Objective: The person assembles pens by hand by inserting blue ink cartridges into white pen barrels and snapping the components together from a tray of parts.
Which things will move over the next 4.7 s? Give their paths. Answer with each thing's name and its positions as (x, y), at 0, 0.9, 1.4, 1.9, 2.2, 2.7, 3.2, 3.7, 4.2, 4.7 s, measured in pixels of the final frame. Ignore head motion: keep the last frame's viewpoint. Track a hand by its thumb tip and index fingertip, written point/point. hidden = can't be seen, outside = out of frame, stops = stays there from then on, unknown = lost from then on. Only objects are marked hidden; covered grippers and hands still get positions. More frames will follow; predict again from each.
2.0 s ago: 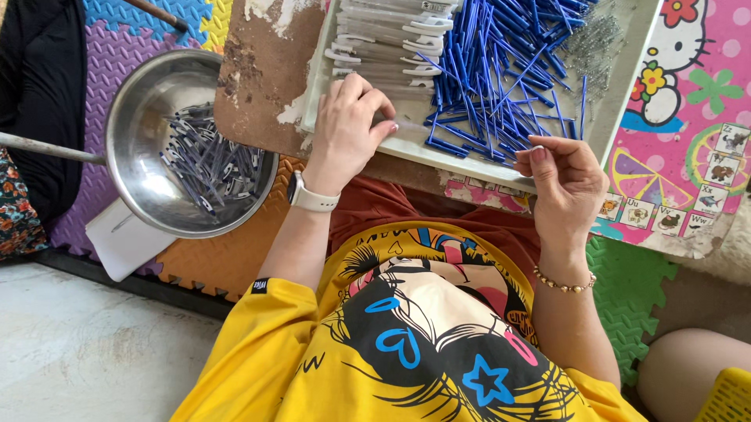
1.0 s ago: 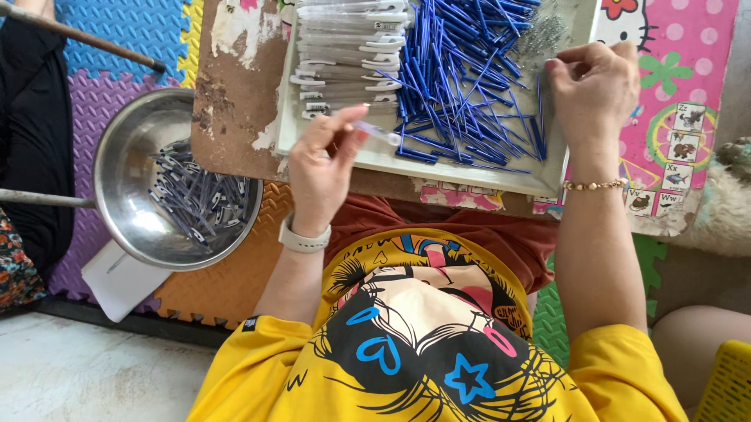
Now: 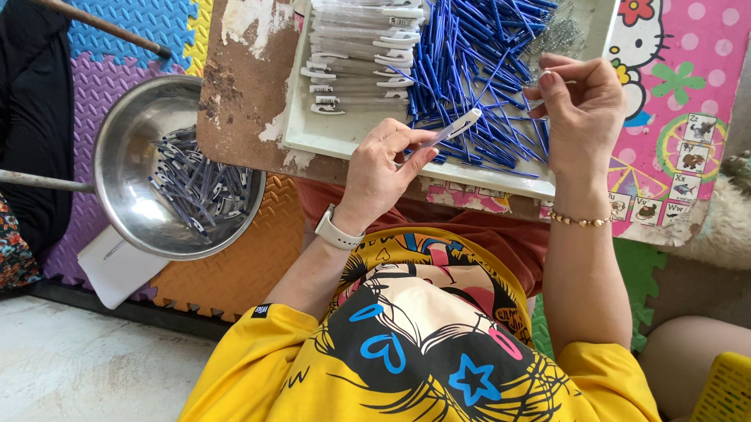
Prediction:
white translucent pen barrel: (444, 135) (446, 140) (427, 131) (401, 119) (412, 122) (426, 137) (421, 130) (401, 120) (442, 142) (439, 144)
small metal spring: (543, 74) (487, 114) hidden hidden hidden hidden hidden hidden hidden hidden
thin blue ink cartridge: hidden hidden hidden hidden (486, 88) (510, 69) (425, 126) hidden hidden hidden
left hand: (436, 151)/(437, 134) (434, 155)/(439, 140) (416, 153)/(427, 131) (395, 149)/(406, 128) (405, 153)/(415, 131) (415, 162)/(423, 143) (411, 157)/(421, 138) (392, 147)/(401, 129) (427, 167)/(438, 146) (423, 166)/(434, 147)
right hand: (543, 70)/(557, 79) (496, 112)/(500, 106) (483, 111)/(479, 100) (435, 104)/(447, 108) (477, 79)/(539, 34) (490, 82)/(579, 34) (457, 111)/(451, 98) (423, 146)/(427, 138) (502, 103)/(519, 76) (486, 102)/(509, 83)

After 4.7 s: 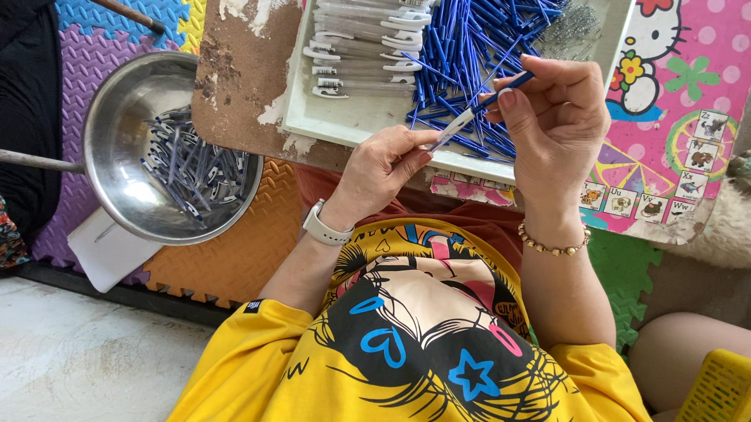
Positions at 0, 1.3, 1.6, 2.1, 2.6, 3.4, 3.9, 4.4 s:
white translucent pen barrel: (447, 132) (459, 129) (459, 135) (461, 138) (463, 144) (464, 140) (462, 143) (462, 146)
blue pen plunger: (502, 91) (490, 105) hidden hidden hidden hidden hidden hidden
left hand: (430, 155)/(442, 135) (433, 153)/(453, 132) (432, 159)/(451, 137) (436, 161)/(455, 137) (437, 165)/(456, 143) (437, 163)/(454, 141) (437, 164)/(454, 142) (437, 168)/(454, 148)
right hand: (502, 88)/(527, 69) (499, 102)/(495, 94) (502, 104)/(497, 101) (500, 108)/(498, 107) (499, 115)/(506, 123) (507, 112)/(507, 113) (504, 113)/(505, 119) (502, 115)/(504, 120)

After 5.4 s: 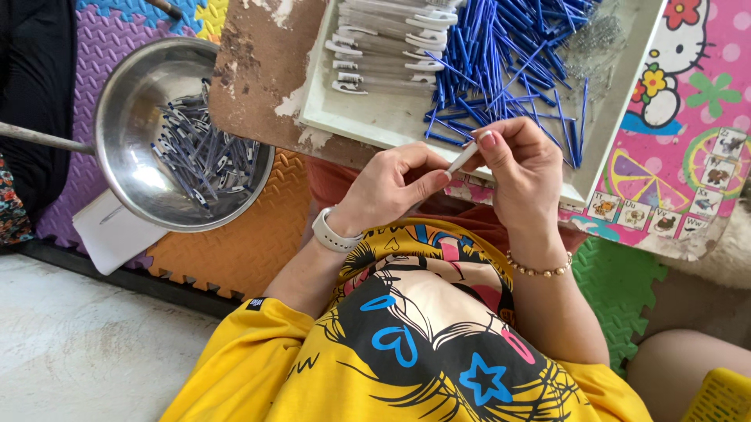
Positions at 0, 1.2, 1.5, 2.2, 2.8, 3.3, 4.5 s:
white translucent pen barrel: hidden hidden (393, 83) (405, 99) (442, 112) (473, 132) (451, 134)
small metal spring: hidden hidden hidden hidden hidden (543, 98) (485, 109)
left hand: (452, 176)/(460, 171) (393, 103)/(389, 78) (397, 89)/(392, 77) (404, 101)/(410, 82) (448, 140)/(450, 124) (471, 155)/(477, 143) (442, 151)/(451, 137)
right hand: (481, 135)/(478, 134) (541, 154)/(535, 152) (568, 140)/(566, 143) (587, 88)/(596, 83) (609, 72)/(619, 79) (553, 99)/(563, 58) (489, 130)/(485, 109)

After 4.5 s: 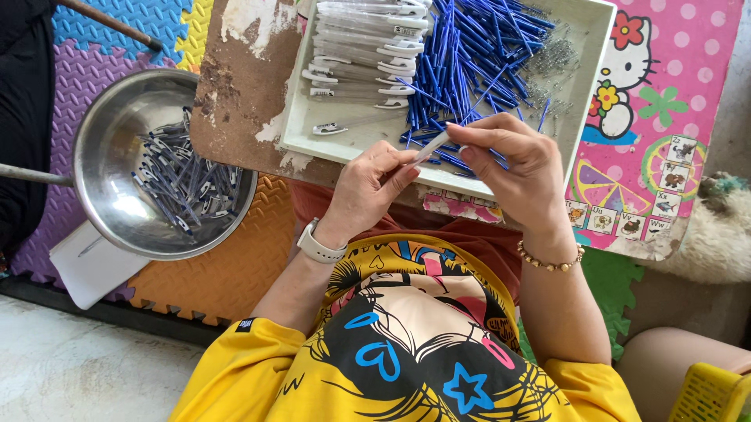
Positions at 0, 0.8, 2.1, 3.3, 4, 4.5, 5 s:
white translucent pen barrel: (425, 152) (408, 138) (417, 150) (404, 145) (426, 162) (431, 161) (435, 161)
blue pen plunger: hidden hidden hidden hidden (474, 127) (461, 136) (457, 143)
left hand: (417, 168)/(426, 155) (403, 168)/(411, 147) (411, 174)/(420, 155) (402, 167)/(408, 157) (414, 186)/(425, 170) (415, 186)/(429, 170) (423, 179)/(432, 168)
right hand: (459, 148)/(453, 129) (459, 101)/(449, 95) (501, 85)/(542, 50) (453, 136)/(461, 100) (478, 123)/(500, 106) (462, 139)/(474, 128) (463, 144)/(462, 139)

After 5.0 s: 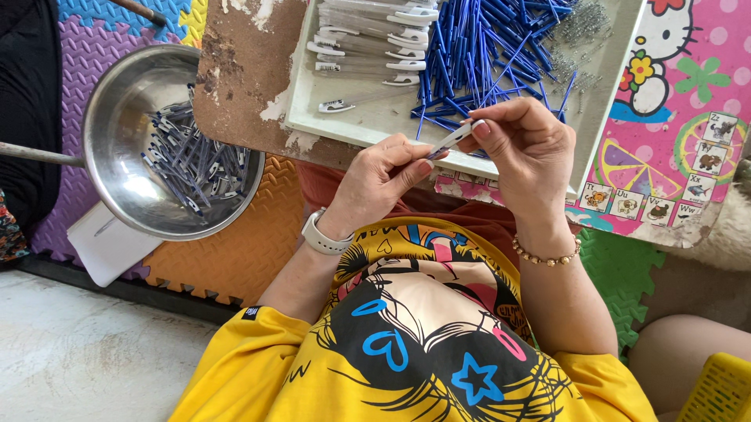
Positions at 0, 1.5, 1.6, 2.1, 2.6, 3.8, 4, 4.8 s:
white translucent pen barrel: (363, 101) (335, 108) (335, 112) (356, 106) (409, 98) (416, 123) (410, 124) (427, 131)
left hand: (433, 161)/(444, 150) (338, 114)/(323, 103) (337, 116)/(321, 105) (331, 107)/(329, 101) (421, 105)/(425, 96) (417, 135)/(430, 113) (412, 136)/(422, 113) (430, 143)/(441, 121)
right hand: (478, 123)/(477, 117) (615, 116)/(615, 108) (607, 104)/(604, 100) (585, 103)/(600, 99) (571, 111)/(586, 87) (507, 102)/(508, 94) (470, 109)/(495, 90) (521, 84)/(516, 43)

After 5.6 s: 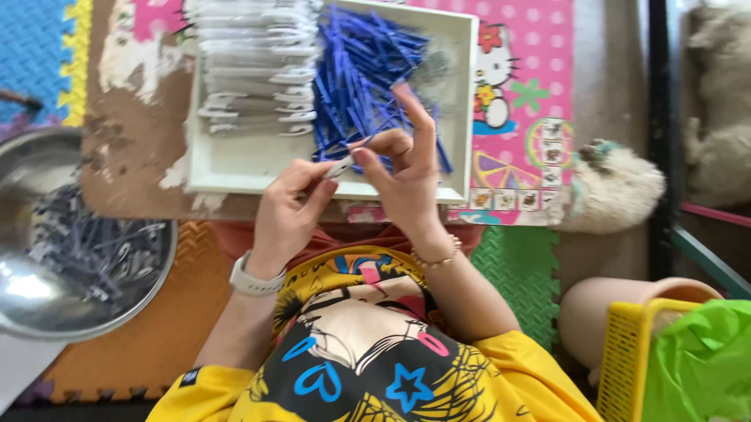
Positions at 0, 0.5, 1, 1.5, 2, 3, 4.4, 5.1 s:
white translucent pen barrel: (336, 171) (318, 169) (306, 164) (329, 174) (333, 176) (356, 167) hidden hidden
blue pen plunger: hidden hidden hidden (384, 138) (369, 149) (381, 148) hidden hidden
left hand: (336, 181)/(343, 164) (324, 178)/(328, 162) (308, 173)/(311, 160) (331, 186)/(336, 166) (336, 184)/(340, 167) (341, 184)/(352, 163) outside (281, 141)/(271, 128)
right hand: (355, 150)/(404, 93) (353, 151)/(351, 122) (363, 148)/(367, 140) (380, 145)/(393, 108) (367, 148)/(379, 131) (385, 144)/(387, 142) (427, 145)/(422, 148) (486, 131)/(484, 140)

